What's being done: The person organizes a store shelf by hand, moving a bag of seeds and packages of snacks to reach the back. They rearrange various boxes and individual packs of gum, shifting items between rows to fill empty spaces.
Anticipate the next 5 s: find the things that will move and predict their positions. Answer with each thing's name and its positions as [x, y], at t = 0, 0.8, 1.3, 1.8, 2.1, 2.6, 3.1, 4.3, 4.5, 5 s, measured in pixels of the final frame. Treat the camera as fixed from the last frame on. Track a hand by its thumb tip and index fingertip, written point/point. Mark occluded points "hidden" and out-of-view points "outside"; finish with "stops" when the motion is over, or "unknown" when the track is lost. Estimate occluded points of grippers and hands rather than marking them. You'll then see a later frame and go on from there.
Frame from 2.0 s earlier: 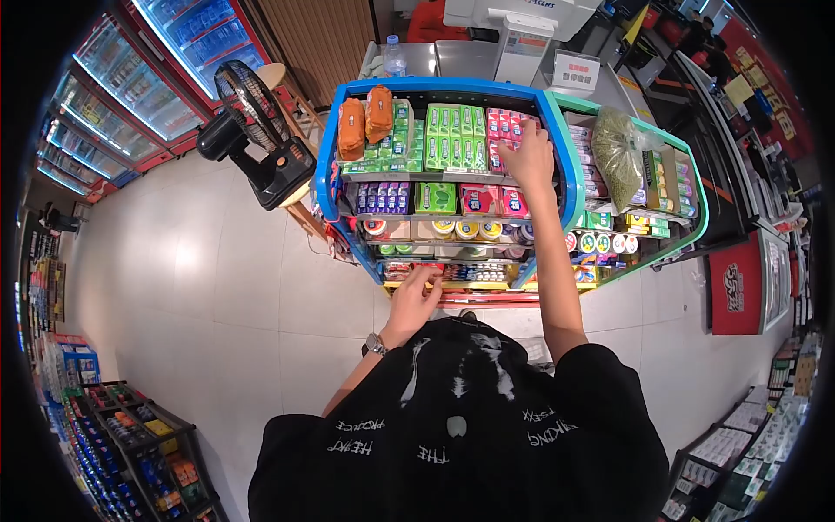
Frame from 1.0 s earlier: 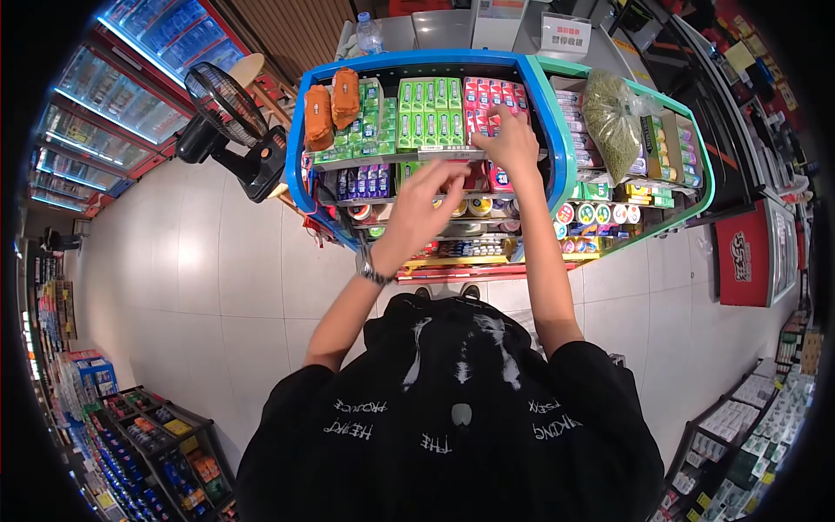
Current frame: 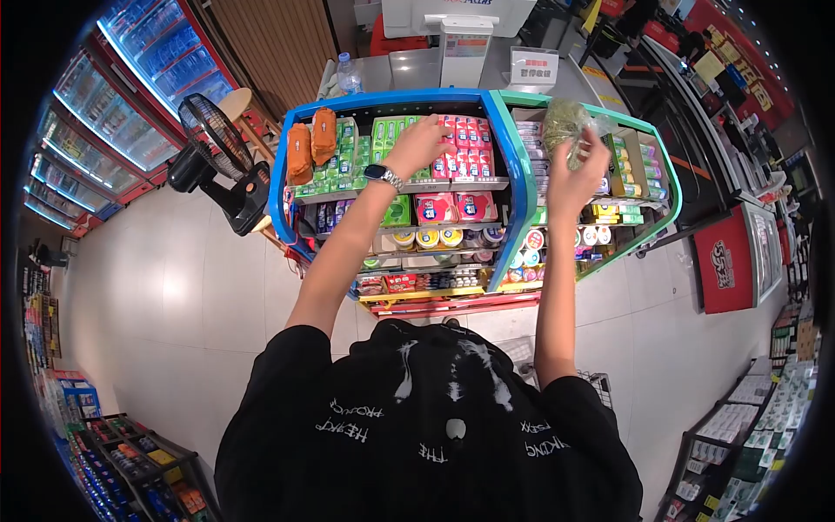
clear bag of green seeds: [565, 134] [571, 100] [411, 140] stops
left hand: [455, 150]/[448, 131] [340, 338]/[340, 331] [376, 292]/[375, 282] [379, 306]/[395, 304] [388, 299]/[394, 308] [533, 182]/[532, 174] [542, 159]/[542, 153] [532, 153]/[535, 149] [535, 152]/[535, 152] [533, 166]/[533, 166]
right hand: [562, 139]/[586, 129] [583, 58]/[587, 57] [421, 104]/[412, 96] [437, 158]/[444, 135] [529, 238]/[532, 226] [586, 215]/[586, 207] [605, 230]/[603, 223] [552, 154]/[552, 146] stops

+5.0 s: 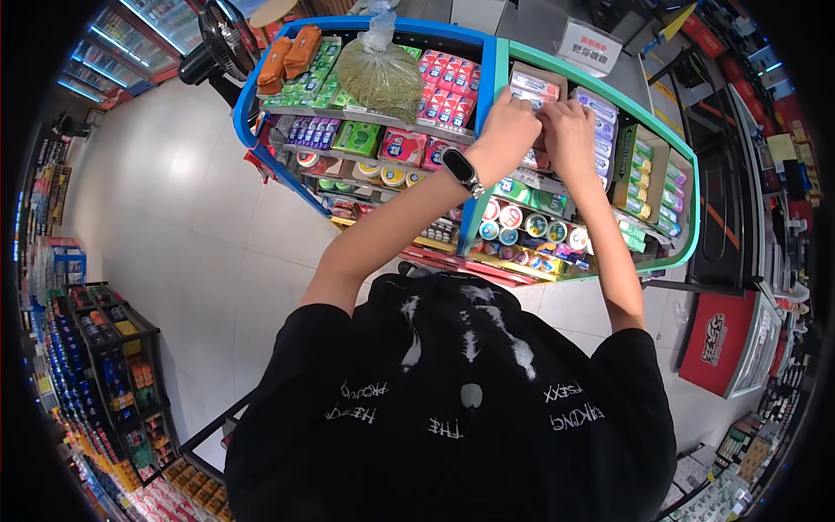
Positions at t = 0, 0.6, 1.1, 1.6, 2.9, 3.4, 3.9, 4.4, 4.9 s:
left hand: [517, 131]/[517, 131] [512, 160]/[513, 140] [513, 155]/[514, 131] [516, 153]/[521, 134] [547, 164]/[542, 127] [546, 164]/[543, 127] [548, 165]/[548, 126] [546, 164]/[546, 125] [544, 156]/[547, 121]
right hand: [548, 123]/[543, 115] [539, 112]/[541, 91] [527, 122]/[528, 100] [538, 153]/[533, 131] [684, 206]/[684, 187] [680, 178]/[682, 167] [674, 180]/[673, 161] [675, 198]/[676, 181] [671, 194]/[677, 180]

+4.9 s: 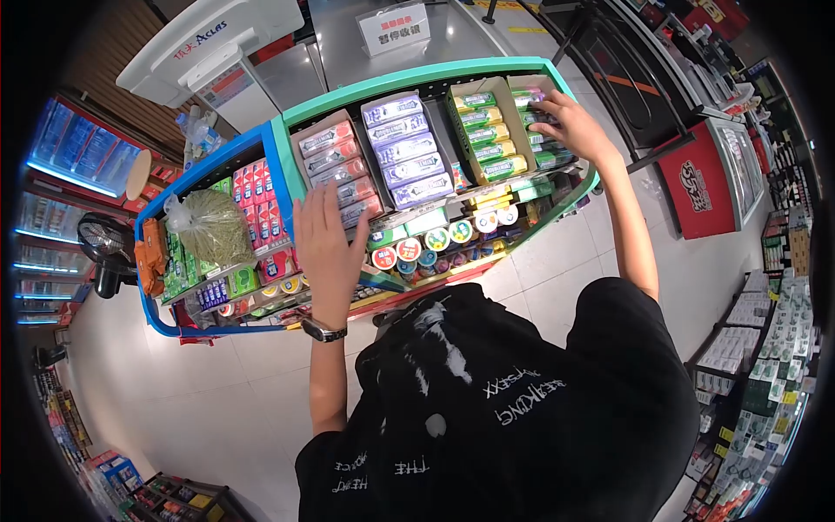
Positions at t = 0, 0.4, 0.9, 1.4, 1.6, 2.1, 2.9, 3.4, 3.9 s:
green and blue gum pack: hidden hidden hidden hidden hidden hidden hidden [552, 158] [553, 139]
left hand: [361, 212]/[335, 183] [492, 160]/[493, 143] [524, 109]/[530, 98] [534, 108]/[531, 86] [531, 105]/[527, 88] [536, 108]/[548, 92] [567, 168]/[562, 156] [531, 237]/[530, 227] [535, 241]/[533, 232]
right hand: [536, 125]/[535, 104] [541, 123]/[541, 109] [557, 155]/[554, 131] [547, 128]/[539, 120] [552, 124]/[546, 122] [555, 120]/[557, 113] [558, 166]/[558, 154] [560, 155]/[552, 148] [545, 129]/[545, 133]

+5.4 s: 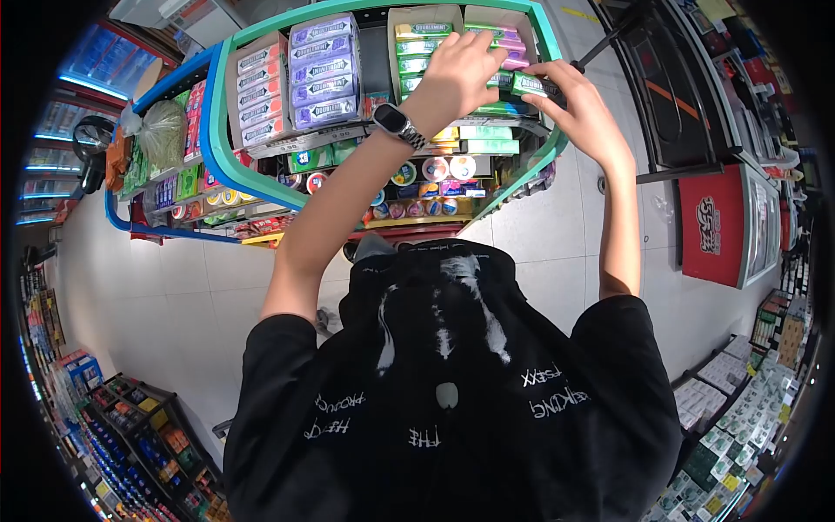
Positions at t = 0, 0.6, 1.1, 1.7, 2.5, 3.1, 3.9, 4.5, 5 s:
green and blue gum pack: [527, 86] [526, 57] [512, 38] [548, 105] [519, 92] [572, 91] [559, 199] [557, 213] [538, 206]
bunch of green, purple and blue gum packs: [500, 57] [500, 57] [500, 57] [502, 60] [502, 56] [504, 56] [505, 53] [496, 18] [439, 65]
left hand: [496, 86]/[497, 59] [493, 68]/[488, 47] [487, 63]/[482, 48] [490, 71]/[499, 67] [494, 63]/[511, 46] [487, 69]/[500, 29] [493, 58]/[500, 30] [495, 51]/outside [430, 78]/[431, 48]
right hand: [530, 91]/[534, 68] [535, 71]/[535, 49] [518, 53]/[524, 32] [535, 103]/[539, 95] [522, 101]/[512, 79] [551, 82]/[552, 68] [542, 189]/[544, 176] [540, 204]/[540, 191] [520, 199]/[521, 185]

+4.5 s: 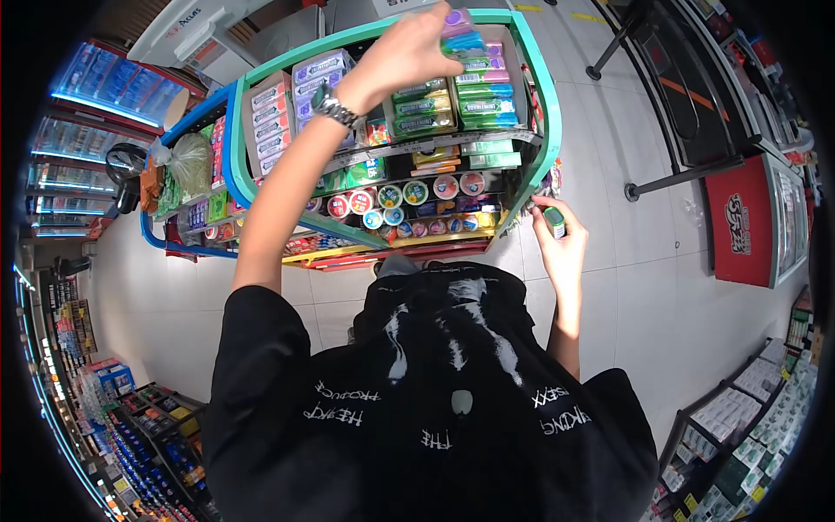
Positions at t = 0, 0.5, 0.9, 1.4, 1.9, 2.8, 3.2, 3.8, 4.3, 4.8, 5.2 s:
green and blue gum pack: [555, 221] [533, 215] [527, 220] [527, 221] [522, 177] [361, 235] [351, 243] [425, 195] [418, 184] [406, 207] [388, 211]
bunch of green, purple and blue gum packs: [461, 37] [425, 88] [426, 95] [425, 98] [414, 101] stops
green and pink gum pack: [483, 77] [483, 77] [483, 77] [483, 77] [483, 77] [483, 77] [483, 77] [480, 76] [466, 145] [437, 178] [419, 184]
green and blue gum pack: [485, 91] [485, 91] [485, 91] [485, 91] [485, 91] [485, 91] [485, 91] [482, 90] [458, 167] [437, 200] [420, 205]
left hand: [463, 69]/[462, 11] [419, 102]/[417, 73] [413, 110]/[424, 68] [421, 132]/[432, 73] [428, 137]/[398, 69] [383, 229]/[387, 235] [373, 238]/[377, 244] [454, 188]/[454, 193] [449, 174]/[429, 138] [410, 193]/[423, 165] [395, 196]/[409, 167]
right hand: [536, 214]/[536, 201] [515, 210]/[515, 196] [509, 216]/[509, 203] [508, 218]/[506, 206] [500, 181]/[498, 156] [479, 62]/[467, 44] [489, 96]/[476, 69] [494, 96]/[479, 63] [485, 180]/[457, 136] [481, 75]/[472, 44] [481, 74]/[466, 44]

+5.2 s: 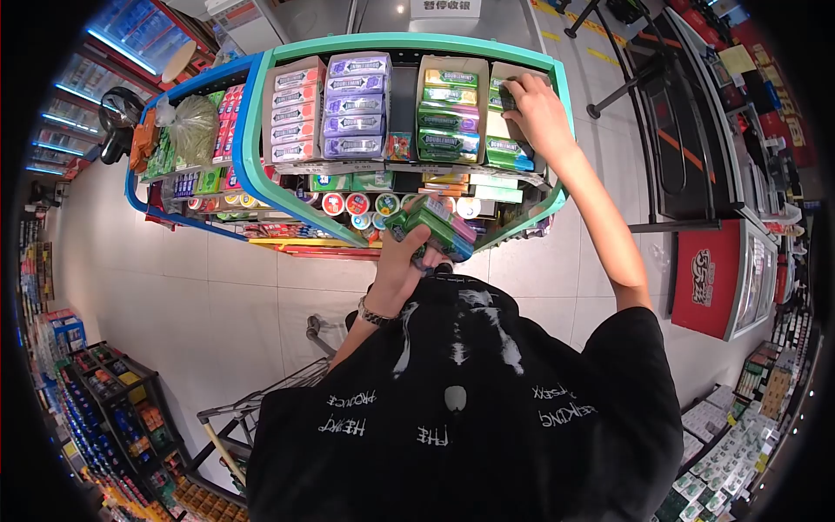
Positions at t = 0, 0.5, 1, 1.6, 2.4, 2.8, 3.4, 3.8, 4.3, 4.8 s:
green and blue gum pack: [408, 235] [408, 223] [405, 218] [412, 213] [418, 211] [422, 203] [483, 199] [481, 155] [428, 197] [420, 208]
green and pink gum pack: [446, 218] [444, 202] [438, 186] [511, 141] [507, 120] stops
green and blue gum pack: [440, 235] [440, 220] [433, 206] [439, 206] [445, 207] [450, 195] [542, 127] [522, 150] [505, 143] [505, 138]
left hand: [422, 225]/[432, 193] [415, 214]/[427, 178] [399, 197]/[422, 163] [414, 182]/[440, 177] [417, 188]/[439, 177] [421, 180]/[437, 167] [498, 200]/[505, 173] [511, 164]/[507, 116] [436, 205]/[435, 180] [425, 215]/[422, 193]
right hand: [511, 115]/[507, 83] [520, 116]/[513, 89] [453, 210]/[454, 174] [515, 170]/[523, 148] [518, 134]/[519, 123] [498, 186]/[501, 166] [549, 144]/[556, 120] [529, 164]/[528, 145] [515, 149]/[514, 135] [515, 158]/[512, 151]

